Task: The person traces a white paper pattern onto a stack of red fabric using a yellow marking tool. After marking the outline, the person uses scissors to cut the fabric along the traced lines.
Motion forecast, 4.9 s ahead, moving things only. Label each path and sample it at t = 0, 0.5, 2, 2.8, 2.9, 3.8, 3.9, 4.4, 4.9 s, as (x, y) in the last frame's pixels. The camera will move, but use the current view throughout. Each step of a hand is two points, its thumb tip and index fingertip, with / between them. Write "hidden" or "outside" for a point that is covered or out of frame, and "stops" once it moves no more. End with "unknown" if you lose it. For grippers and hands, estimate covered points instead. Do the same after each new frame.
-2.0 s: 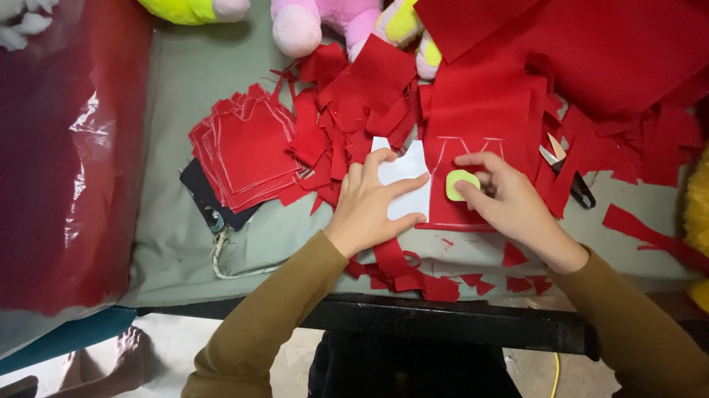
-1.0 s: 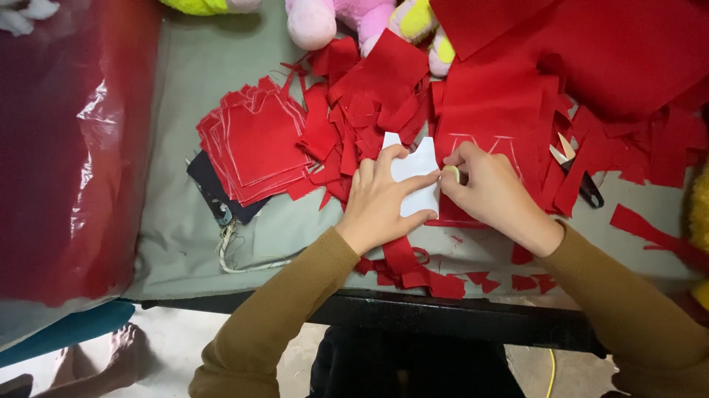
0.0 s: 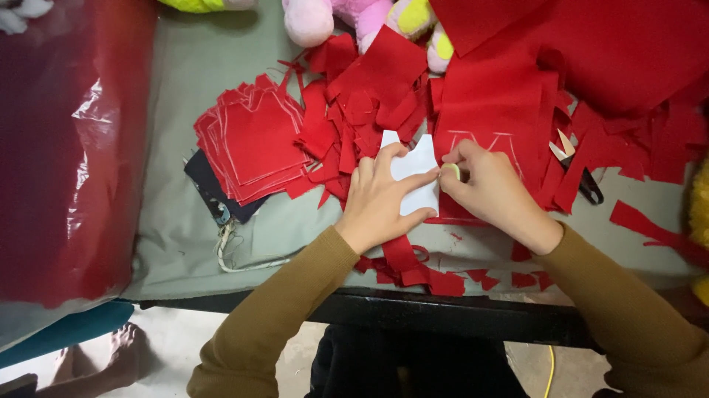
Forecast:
white paper pattern: (411, 174) (412, 175) (412, 175) (413, 174) (413, 176) (394, 167) (397, 171) (410, 183) (412, 182)
yellow tailor's chalk: (451, 174) (448, 175) (446, 205) (473, 204) (471, 205) (519, 178) (516, 179) (462, 207) (450, 211)
left hand: (436, 212)/(435, 173) (436, 214)/(435, 175) (429, 210)/(433, 177) (435, 213)/(433, 175) (434, 213)/(434, 175) (415, 200)/(414, 156) (417, 203)/(417, 160) (431, 213)/(432, 173) (431, 212)/(432, 174)
right hand: (445, 175)/(450, 169) (443, 174)/(446, 168) (436, 207)/(444, 204) (470, 202)/(471, 194) (470, 202)/(471, 191) (517, 169)/(516, 163) (512, 172)/(511, 166) (457, 205)/(458, 192) (441, 212)/(448, 203)

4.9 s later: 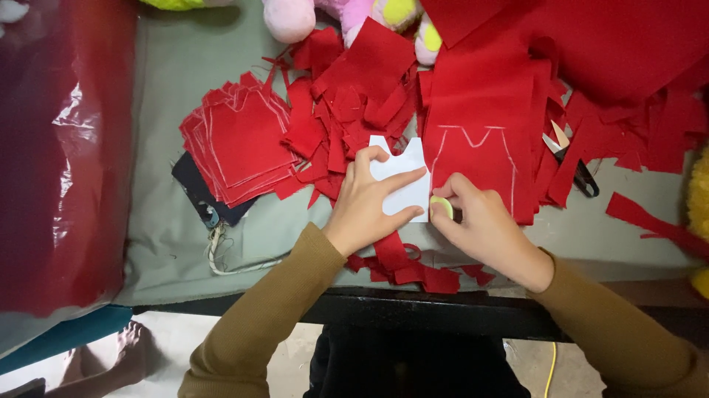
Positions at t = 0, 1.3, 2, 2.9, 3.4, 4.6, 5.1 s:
yellow tailor's chalk: (441, 208) (439, 209) (446, 192) (440, 203) (448, 201) (440, 212) (457, 196)
right hand: (431, 210)/(439, 199) (430, 211)/(438, 203) (435, 190)/(445, 179) (432, 200)/(444, 193) (436, 200)/(449, 190) (430, 205)/(435, 209) (451, 190)/(456, 186)

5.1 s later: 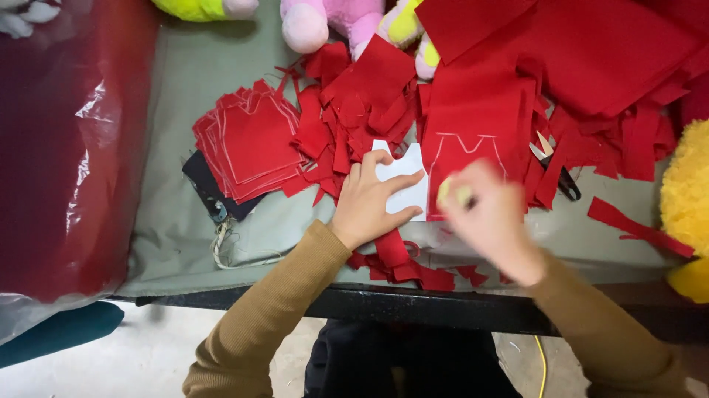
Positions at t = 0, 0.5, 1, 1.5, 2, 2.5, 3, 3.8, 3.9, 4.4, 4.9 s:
white paper pattern: (401, 181) (365, 152) (358, 152) stops
yellow tailor's chalk: (454, 193) (604, 133) (592, 136) stops
black-handled scissors: (555, 167) (555, 167) (555, 167) (561, 164) (583, 152) (585, 141) hidden hidden hidden (591, 155) (514, 181)
red fabric with traced outline: (468, 161) (468, 161) (468, 161) (468, 161) (470, 173) (473, 170) (476, 168) (484, 159) (483, 129) (440, 96) (451, 113)
left hand: (420, 211)/(417, 177) (386, 171)/(380, 139) (427, 202)/(428, 182) (447, 216)/(445, 195) (450, 215)/(439, 177) (460, 181)/(420, 159) (457, 166)/(458, 162) (497, 160)/(511, 155) (486, 131)/(503, 123) (438, 102)/(438, 82) (470, 122)/(484, 113)
right hand: (449, 187)/(453, 185) (615, 130)/(614, 117) (544, 180)/(559, 158) (556, 166)/(570, 148) (558, 161)/(585, 145) (584, 146)/(589, 139) (622, 121)/(619, 115) (601, 136)/(617, 106) (612, 133)/(650, 94) (541, 164)/(597, 129) (505, 179)/(476, 181)

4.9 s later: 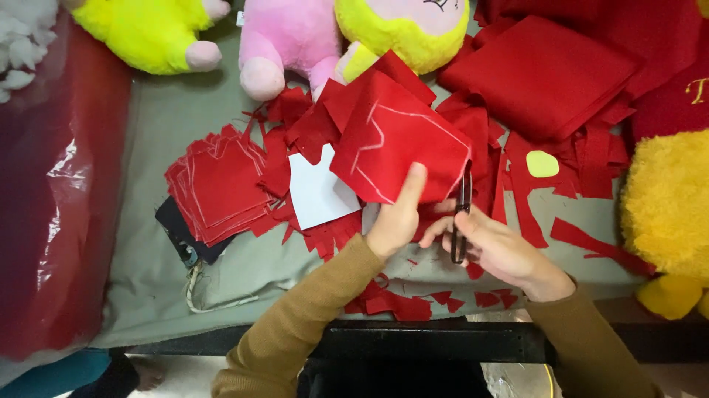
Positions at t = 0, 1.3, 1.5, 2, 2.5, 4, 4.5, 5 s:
red fabric with traced outline: (404, 149) (411, 147) (418, 164) (420, 178) (423, 182) stops
left hand: (416, 161)/(430, 151) (437, 171)/(405, 145) (448, 185)/(414, 158) (451, 199)/(419, 169) (454, 206)/(424, 173) (450, 210)/(426, 179) stops
right hand: (458, 211)/(435, 212) (454, 215)/(448, 215) (457, 200)/(452, 204) (461, 197)/(461, 212) (466, 195)/(472, 217) (464, 194)/(471, 215) (466, 198)/(475, 219) (468, 199)/(475, 218)

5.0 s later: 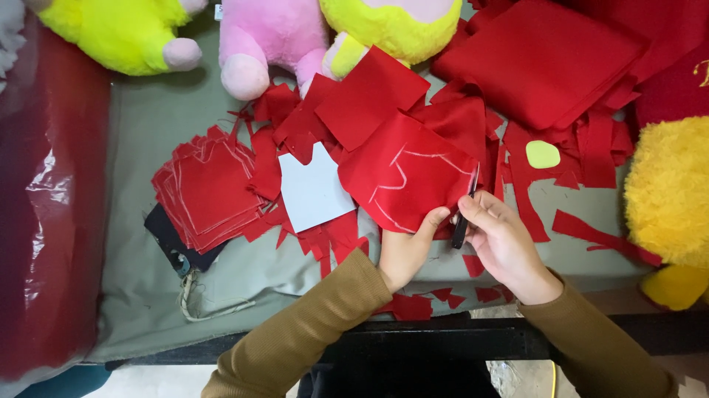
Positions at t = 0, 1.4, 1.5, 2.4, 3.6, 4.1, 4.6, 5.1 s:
black-handled scissors: (466, 207) (448, 210) (446, 206) (437, 203) stops
red fabric with traced outline: (418, 184) (375, 162) (374, 163) (374, 173) stops
left hand: (445, 210)/(423, 179) (421, 182)/(393, 167) (420, 185)/(397, 170) (421, 196)/(400, 171) (425, 196)/(402, 168) (428, 198)/(405, 168) (434, 202)/(412, 173) (432, 204)/(411, 174)
right hand: (466, 196)/(473, 216) (450, 217)/(433, 225) (450, 217)/(432, 222) (445, 212)/(437, 226) (443, 212)/(442, 226) (442, 212)/(441, 227) (442, 208)/(435, 222) (443, 207)/(441, 224)

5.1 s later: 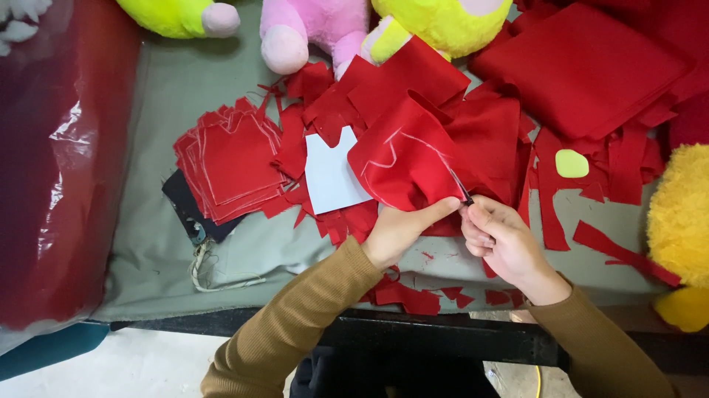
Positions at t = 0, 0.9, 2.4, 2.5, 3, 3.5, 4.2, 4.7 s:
left hand: (465, 198)/(441, 168) (442, 183)/(426, 169) (454, 190)/(437, 183) (454, 190)/(437, 184) (452, 190)/(438, 184) (453, 193)/(439, 188) (448, 187)/(438, 184) (453, 185)/(441, 181)
right hand: (470, 204)/(466, 221) (466, 210)/(465, 227) (466, 205)/(457, 216) (466, 204)/(457, 215) (467, 204)/(459, 216) (467, 204)/(463, 217) (464, 201)/(456, 213) (462, 196)/(452, 208)

